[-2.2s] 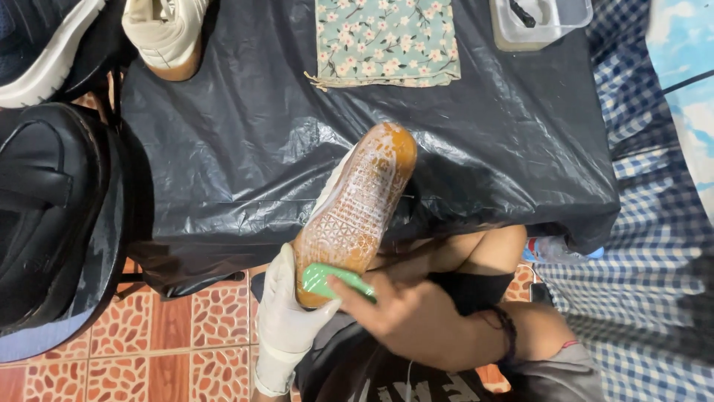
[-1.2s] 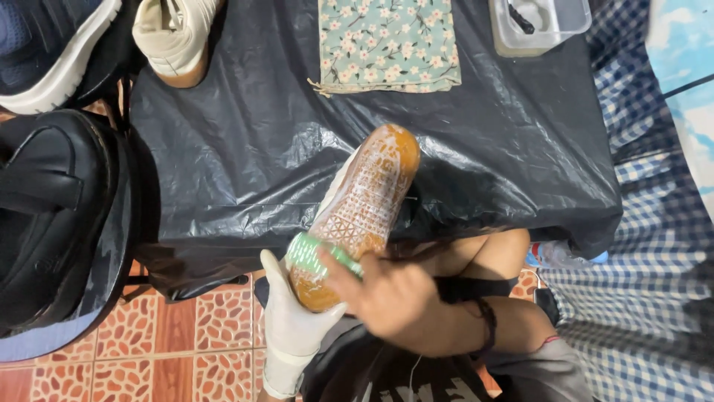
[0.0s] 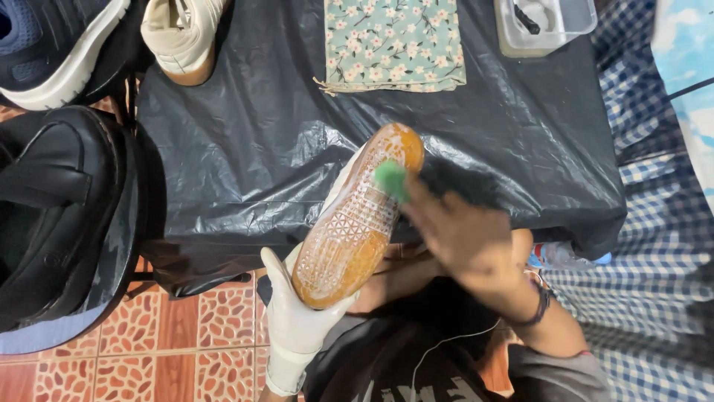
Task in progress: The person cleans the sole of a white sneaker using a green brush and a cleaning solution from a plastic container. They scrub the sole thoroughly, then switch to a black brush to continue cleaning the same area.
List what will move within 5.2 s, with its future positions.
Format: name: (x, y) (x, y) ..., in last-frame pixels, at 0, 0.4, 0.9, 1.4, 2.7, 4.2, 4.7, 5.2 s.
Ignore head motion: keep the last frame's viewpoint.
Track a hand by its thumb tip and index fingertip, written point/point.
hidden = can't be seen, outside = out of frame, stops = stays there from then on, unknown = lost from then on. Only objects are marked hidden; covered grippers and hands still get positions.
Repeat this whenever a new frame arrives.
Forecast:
green scrub brush: (395, 183) (370, 210) (417, 137) (409, 175) (427, 146) (354, 288) (360, 293) (362, 264)
left hand: (354, 295)/(263, 244) (351, 297)/(262, 242) (348, 299)/(294, 249) (345, 301)/(292, 248) (347, 296)/(293, 247) (354, 301)/(295, 250) stops
right hand: (436, 226)/(400, 191) (394, 245)/(374, 206) (432, 163)/(435, 133) (428, 206)/(417, 171) (438, 176)/(442, 146) (363, 310)/(372, 296) (361, 319)/(379, 277) (391, 288)/(377, 266)

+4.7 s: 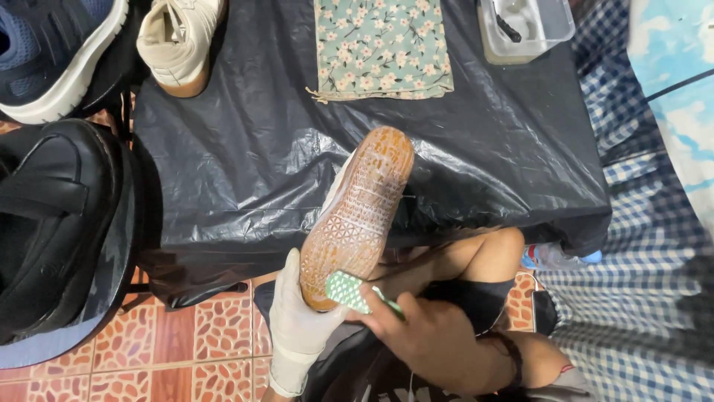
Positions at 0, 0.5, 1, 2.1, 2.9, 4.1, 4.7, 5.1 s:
white sneaker with gum sole: (357, 217) (358, 219) (362, 214) (368, 210) (368, 208) (369, 208) stops
green scrub brush: (355, 294) (356, 265) (353, 234) (344, 243) (342, 299) (363, 276) (357, 304) (342, 262)
left hand: (351, 302)/(292, 255) (352, 305)/(295, 254) (360, 298)/(300, 252) (368, 295)/(271, 248) (362, 293)/(265, 251) (374, 296)/(273, 248) (375, 292)/(273, 251) (370, 296)/(282, 246)
right hand: (355, 320)/(373, 277) (385, 288)/(370, 267) (370, 261)/(365, 225) (367, 262)/(362, 236) (364, 314)/(354, 281) (389, 296)/(379, 265) (379, 321)/(365, 292) (376, 281)/(358, 263)

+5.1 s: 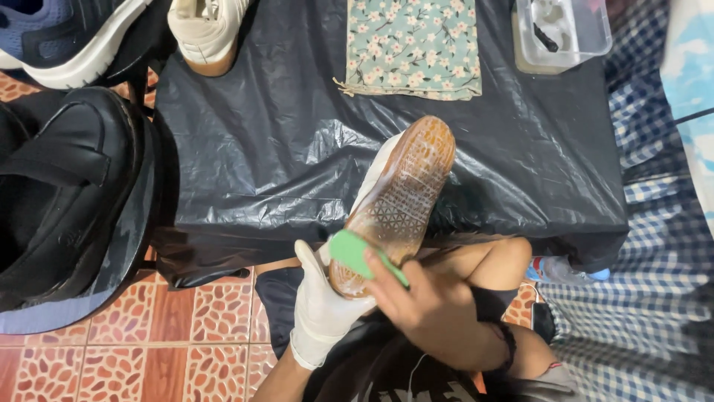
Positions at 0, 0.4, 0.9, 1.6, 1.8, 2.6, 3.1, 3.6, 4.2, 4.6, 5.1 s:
green scrub brush: (358, 255) (405, 220) (383, 284) (372, 289) (402, 225) (364, 246) (385, 229) (370, 235) (367, 273) (380, 252) (379, 272)
left hand: (381, 292)/(299, 234) (382, 291)/(311, 231) (374, 296)/(290, 233) (374, 304)/(294, 235) (377, 296)/(319, 240) (372, 295)/(317, 243) (376, 297)/(321, 245) (374, 297)/(319, 244) (373, 294)/(319, 243) (377, 295)/(325, 245) (374, 293)/(345, 242)
right hand: (390, 277)/(375, 257) (421, 250)/(422, 218) (404, 303)/(397, 283) (393, 309)/(386, 293) (416, 256)/(420, 225) (392, 260)/(380, 233) (405, 253)/(400, 229) (394, 260)/(387, 229) (396, 292)/(380, 261) (411, 274)/(393, 244) (401, 297)/(393, 272)

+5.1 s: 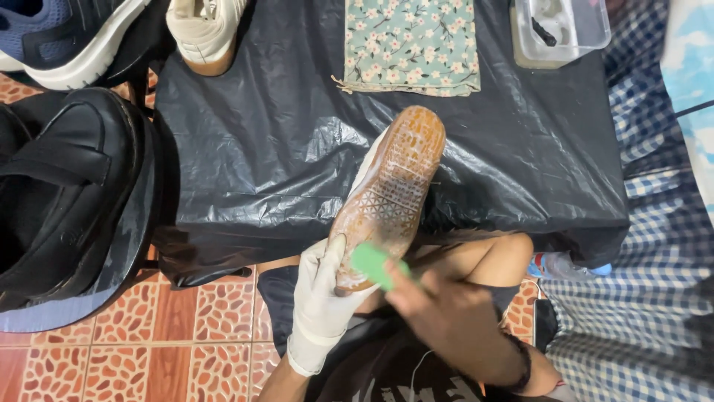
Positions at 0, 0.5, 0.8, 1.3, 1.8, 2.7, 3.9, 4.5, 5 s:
white sneaker with gum sole: (389, 198) (389, 196) (384, 195) (388, 194) (387, 196) (384, 200) (365, 190) (366, 151) (366, 142)
green scrub brush: (377, 266) (377, 277) (379, 292) (360, 301) (365, 308) (426, 177) (423, 161) (374, 164) (434, 139)
left hand: (373, 288)/(342, 237) (379, 285)/(343, 238) (381, 286)/(338, 239) (382, 286)/(349, 245) (392, 284)/(348, 246) (391, 284)/(347, 256) (331, 239)/(276, 181) (329, 184)/(298, 144) (327, 188)/(307, 159)
right hand: (400, 291)/(391, 266) (397, 303)/(393, 274) (399, 311)/(396, 286) (383, 323)/(372, 297) (389, 325)/(384, 303) (449, 212)/(445, 191) (437, 187)/(437, 161) (386, 200)/(385, 158) (435, 173)/(438, 142)

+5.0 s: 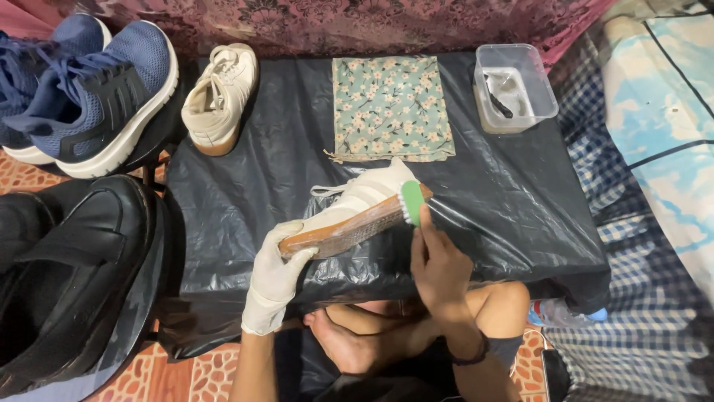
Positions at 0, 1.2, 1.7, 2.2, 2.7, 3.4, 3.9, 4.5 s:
green scrub brush: (413, 204) (314, 256) (438, 198) (432, 198) (388, 223) (340, 230) (424, 181) (403, 199)
left hand: (322, 253)/(302, 228) (314, 262)/(312, 229) (326, 260)/(309, 234) (323, 261)/(315, 238) (320, 256)/(309, 232) (310, 243)/(294, 217) (297, 233)/(278, 210) (301, 239)/(279, 210)
right hand: (417, 234)/(417, 207) (323, 292)/(333, 260) (446, 225)/(446, 205) (441, 228)/(443, 204) (399, 252)/(402, 226) (383, 248)/(385, 222) (426, 209)/(430, 183) (418, 225)/(417, 198)

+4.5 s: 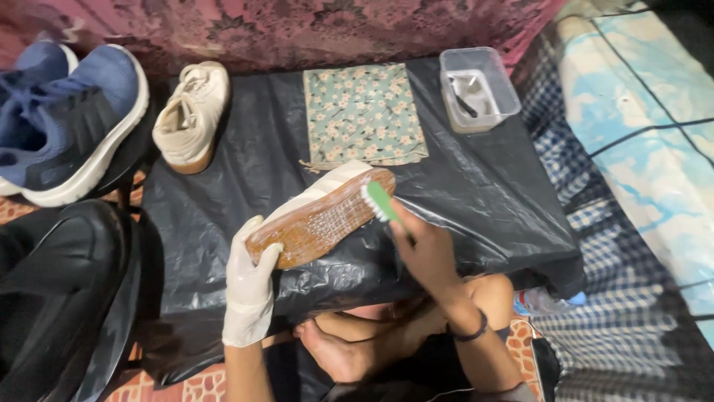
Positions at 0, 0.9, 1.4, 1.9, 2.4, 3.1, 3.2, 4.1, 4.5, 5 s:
white sneaker with gum sole: (321, 214) (348, 219) (350, 223) (343, 225) (345, 224) stops
green scrub brush: (379, 202) (489, 100) (491, 104) (499, 96) (499, 98) (498, 97) (498, 97) (491, 91) stops
black brush: (463, 104) (463, 104) (463, 104) (463, 104) (463, 104) (463, 104) (463, 104) (463, 104) (485, 95) (485, 101)
left hand: (282, 249)/(259, 221) (300, 271)/(296, 245) (298, 280)/(296, 257) (291, 280)/(285, 257) (291, 279)/(288, 255) stops
right hand: (396, 226)/(393, 201) (508, 105)/(512, 106) (512, 111)/(514, 108) (513, 108)/(517, 102) (508, 113)/(516, 103) (508, 116)/(517, 102) (507, 117)/(518, 101) (481, 118)/(471, 104) (505, 105)/(498, 88) (505, 105)/(522, 114)

